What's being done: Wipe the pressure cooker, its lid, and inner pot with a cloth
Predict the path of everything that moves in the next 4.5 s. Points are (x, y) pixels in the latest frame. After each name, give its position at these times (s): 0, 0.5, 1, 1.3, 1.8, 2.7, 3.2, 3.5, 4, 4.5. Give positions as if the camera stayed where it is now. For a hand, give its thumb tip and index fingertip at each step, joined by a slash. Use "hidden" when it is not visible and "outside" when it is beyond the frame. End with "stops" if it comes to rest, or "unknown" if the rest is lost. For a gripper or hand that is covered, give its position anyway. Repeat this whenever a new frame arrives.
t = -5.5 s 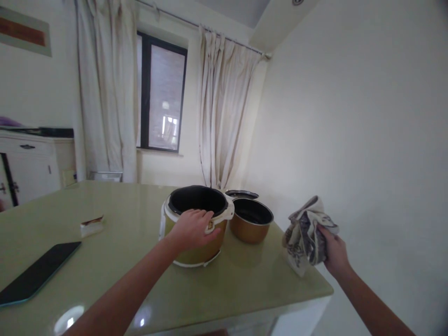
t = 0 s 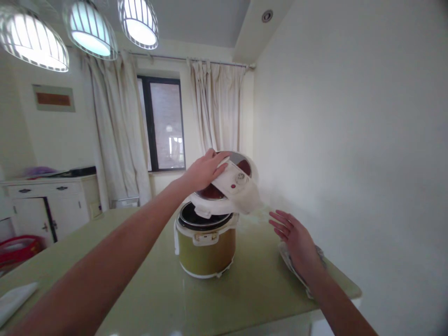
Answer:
white and steel cooker lid: (224, 184) (205, 204) (205, 213) (205, 213) (205, 212) (204, 211) (207, 207) (207, 209) (206, 211) (205, 213)
left hand: (227, 165)/(229, 155) (210, 188)/(217, 183) (213, 197)/(218, 191) (179, 200)/(177, 191) (216, 241)/(180, 228) (218, 238)/(182, 231) (218, 238)/(180, 231) (218, 238)/(183, 229) (218, 238)/(186, 229) (219, 235)/(195, 221)
right hand: (285, 214)/(275, 213) (236, 208)/(234, 202) (226, 203)/(226, 199) (200, 193)/(212, 191) (193, 202)/(209, 194) (195, 195)/(208, 190) (200, 197)/(210, 190) (201, 200)/(205, 193) (198, 202)/(202, 194) (191, 201)/(204, 196)

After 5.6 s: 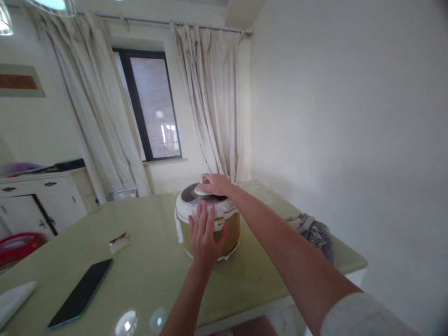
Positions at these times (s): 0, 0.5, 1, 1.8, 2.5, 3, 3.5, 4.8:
green pressure cooker body: (211, 234) (211, 234) (211, 234) (211, 234) (211, 234) (211, 234) (211, 234) (251, 206)
white and steel cooker lid: (206, 198) (207, 197) (207, 197) (207, 197) (207, 197) (207, 197) (207, 197) (250, 179)
grey patterned cloth: (313, 235) (313, 235) (313, 235) (306, 243) (261, 231) (257, 233) (265, 233) (283, 237)
left hand: (222, 224)/(212, 206) (181, 230)/(168, 218) (177, 237)/(180, 229) (179, 235)/(177, 228) (179, 235)/(181, 227) (179, 235)/(179, 229) (185, 236)/(177, 226) (244, 218)/(221, 201)
right hand: (195, 186)/(201, 178) (200, 176)/(206, 178) (241, 179)/(237, 177) (301, 238)/(298, 227) (253, 232)/(251, 219) (254, 235)/(251, 222) (258, 228)/(262, 220) (278, 188)/(270, 189)

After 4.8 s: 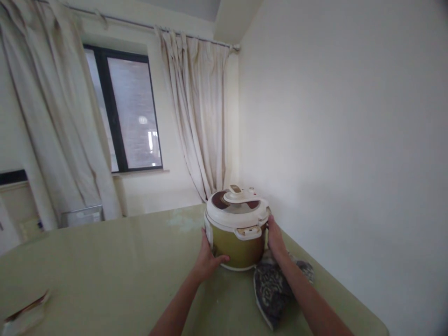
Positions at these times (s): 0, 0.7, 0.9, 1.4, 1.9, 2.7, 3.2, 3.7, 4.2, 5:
grey patterned cloth: (277, 287) (276, 305) (277, 302) (277, 301) (277, 304) (277, 308) stops
left hand: (227, 255)/(200, 229) (204, 285)/(205, 270) (207, 309)/(213, 293) (208, 321)/(214, 299) (208, 321)/(213, 300) (207, 320)/(212, 301) (207, 319)/(212, 301) (207, 319)/(212, 301) (202, 277)/(206, 273) (198, 233)/(205, 236)
right hand: (270, 216)/(260, 214) (258, 273)/(263, 269) (260, 273)/(265, 268) (262, 274)/(266, 266) (262, 274)/(265, 267) (262, 275)/(265, 268) (262, 275)/(265, 267) (263, 275)/(266, 268) (273, 240)/(265, 247) (275, 208)/(262, 210)

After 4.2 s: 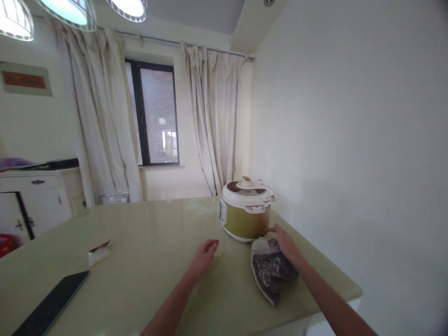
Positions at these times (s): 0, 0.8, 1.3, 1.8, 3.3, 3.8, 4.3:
green pressure cooker body: (246, 220) (244, 218) (224, 238) (210, 264) stops
white and steel cooker lid: (246, 191) (246, 191) (225, 202) (210, 216) stops
grey patterned cloth: (272, 267) (272, 267) (272, 267) (272, 267) hidden (220, 187) (223, 200)
left hand: (216, 243)/(219, 242) (212, 215)/(218, 218) (187, 235)/(187, 234) (169, 256)/(170, 254) (174, 245)/(179, 238) (177, 244)/(181, 236) (175, 244)/(183, 236)
right hand: (275, 222)/(268, 229) (277, 197)/(267, 199) (263, 212)/(254, 213) (255, 240)/(251, 232) unknown

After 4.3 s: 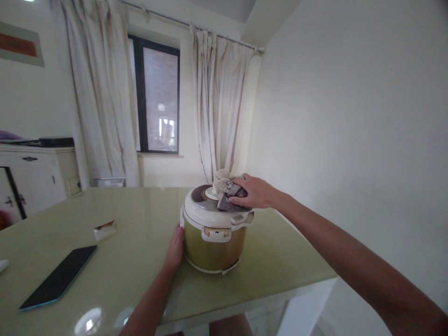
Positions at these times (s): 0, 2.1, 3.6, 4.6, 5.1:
green pressure cooker body: (214, 243) (214, 243) (214, 232) stops
grey patterned cloth: (230, 189) (208, 212) (235, 197) (247, 200) (245, 200)
right hand: (231, 202)/(231, 183) (216, 229)/(210, 202) (236, 210)/(238, 191) (246, 203)/(250, 194) (245, 201)/(248, 193)

